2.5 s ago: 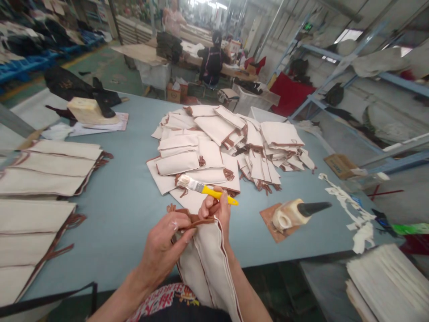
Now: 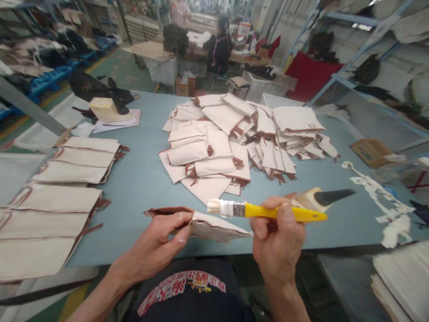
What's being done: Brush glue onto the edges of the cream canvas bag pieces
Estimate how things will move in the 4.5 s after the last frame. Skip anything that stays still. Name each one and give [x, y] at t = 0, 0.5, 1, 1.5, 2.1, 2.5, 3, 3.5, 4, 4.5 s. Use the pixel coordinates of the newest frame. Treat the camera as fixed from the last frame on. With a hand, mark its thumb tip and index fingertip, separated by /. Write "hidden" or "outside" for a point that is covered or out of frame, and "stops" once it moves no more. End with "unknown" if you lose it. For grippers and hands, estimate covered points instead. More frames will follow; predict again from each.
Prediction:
yellow-handled glue brush: [265, 212] [245, 211] [236, 210] [243, 209] [222, 212] [226, 205] [219, 201] [212, 221] [229, 209] [200, 230]
cream canvas bag piece with brown trim: [201, 226] [202, 216] [198, 215] [200, 218] [179, 204] [182, 207] [181, 205] [179, 210] [180, 221] [174, 231]
left hand: [189, 224]/[197, 232] [187, 207]/[198, 211] [187, 209]/[195, 211] [188, 210]/[193, 215] [173, 222]/[183, 226] [173, 222]/[178, 232] [173, 224]/[179, 230] [172, 228]/[179, 233] [170, 209]/[175, 203] [169, 216]/[177, 208]
right hand: [281, 202]/[262, 211] [257, 200]/[240, 211] [239, 212]/[225, 210] [245, 213]/[229, 212] [231, 197]/[218, 210] [229, 194]/[217, 208] [230, 186]/[222, 201] [209, 210]/[199, 220] [233, 200]/[218, 208] [196, 239]/[190, 232]

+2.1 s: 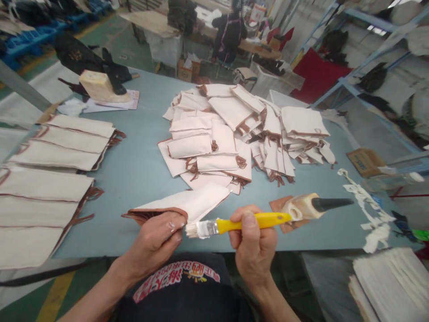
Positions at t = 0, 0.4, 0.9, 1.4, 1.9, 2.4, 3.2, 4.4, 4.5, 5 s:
yellow-handled glue brush: [238, 224] [243, 216] [233, 210] [227, 233] [251, 225] [219, 250] [239, 189] [232, 242] [223, 250] [234, 230]
cream canvas bag piece with brown trim: [184, 206] [188, 210] [185, 207] [183, 212] [185, 225] [183, 241] [189, 225] [178, 232] [177, 233] [192, 249]
left hand: [178, 226]/[189, 232] [177, 226]/[183, 237] [177, 227]/[183, 234] [175, 231]/[183, 237] [177, 213]/[179, 204] [179, 226]/[185, 213] [173, 224]/[184, 224] [181, 240]/[181, 251] [184, 237]/[184, 245] [186, 241]/[184, 236]
right hand: [249, 208]/[231, 219] [248, 204]/[231, 217] [248, 194]/[234, 208] [225, 221]/[210, 229] [257, 216]/[236, 220] [217, 263]/[205, 249] [234, 188]/[223, 181] [233, 239]/[216, 247] [236, 233]/[217, 241] [235, 235]/[222, 232]

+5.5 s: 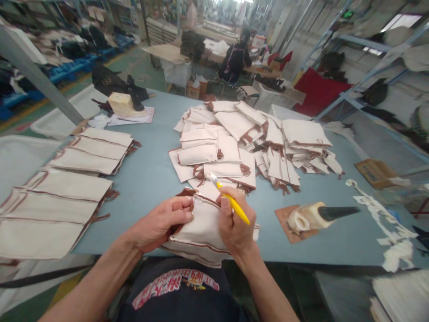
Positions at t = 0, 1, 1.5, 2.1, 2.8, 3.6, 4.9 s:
yellow-handled glue brush: [228, 197] [224, 232] [222, 216] [229, 204] [229, 203] [222, 216] [232, 186]
cream canvas bag piece with brown trim: [204, 228] [191, 223] [191, 217] [200, 227] [198, 232] [197, 220] [197, 222]
left hand: [204, 217]/[198, 217] [187, 224]/[189, 235] [189, 219]/[190, 229] [193, 216]/[193, 222] [194, 218]/[187, 225] [194, 209]/[192, 207] [186, 234]/[191, 247]
right hand: [226, 197]/[217, 191] [227, 222]/[216, 226] [228, 207]/[217, 212] [226, 200]/[217, 202] [224, 202]/[216, 200] [213, 220]/[205, 216] [232, 183]/[224, 184]

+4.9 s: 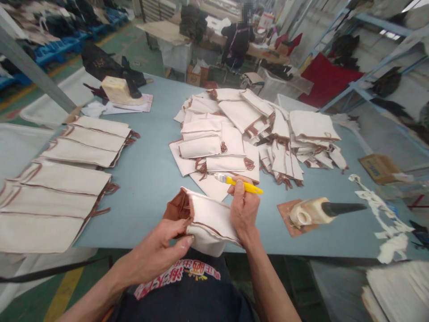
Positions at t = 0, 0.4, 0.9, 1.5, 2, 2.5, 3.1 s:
yellow-handled glue brush: [239, 183] [252, 225] [242, 217] [247, 200] [232, 206] [240, 209] [248, 208]
cream canvas bag piece with brown trim: [203, 222] [185, 228] [188, 220] [196, 218] [203, 219] [208, 223] [210, 223]
left hand: [192, 235]/[196, 248] [181, 231]/[184, 247] [180, 230]/[179, 248] [191, 215]/[198, 211] [202, 220]/[203, 224] [202, 220]/[205, 221] [196, 216]/[201, 219]
right hand: [240, 180]/[231, 181] [250, 218]/[233, 225] [248, 204]/[231, 217] [259, 189]/[247, 198] [232, 198]/[221, 204] [232, 204]/[221, 206] [242, 206]/[232, 207]

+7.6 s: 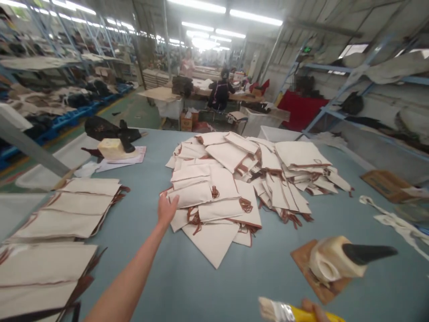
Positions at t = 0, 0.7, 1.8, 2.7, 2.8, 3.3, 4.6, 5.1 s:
yellow-handled glue brush: hidden [309, 309] outside outside [308, 319] [292, 306] outside outside
cream canvas bag piece with brown trim: [191, 186] [196, 211] [210, 295] [206, 304] [206, 302] [204, 304] outside outside
left hand: [177, 195]/[172, 191] [194, 241]/[198, 240] [223, 274]/[232, 268] unknown

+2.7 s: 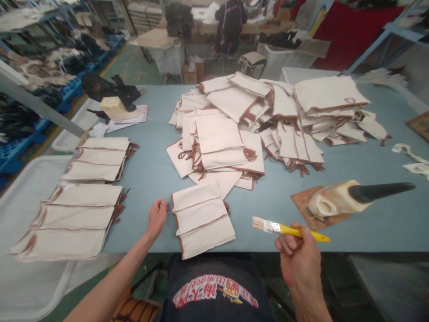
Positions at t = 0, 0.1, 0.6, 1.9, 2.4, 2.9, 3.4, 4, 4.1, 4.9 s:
yellow-handled glue brush: [290, 231] [287, 229] [274, 219] [269, 245] [260, 232] [233, 252] [228, 249] [225, 246] [231, 205] [246, 195]
cream canvas bag piece with brown trim: [202, 219] [203, 218] [201, 219] [190, 240] [191, 225] [177, 209] [174, 211] [181, 206] [175, 204] [182, 229]
right hand: [299, 222]/[292, 227] [295, 219]/[289, 225] [284, 209]/[277, 215] [292, 226]/[276, 236] [277, 212]/[262, 225] [242, 245]/[219, 244] unknown

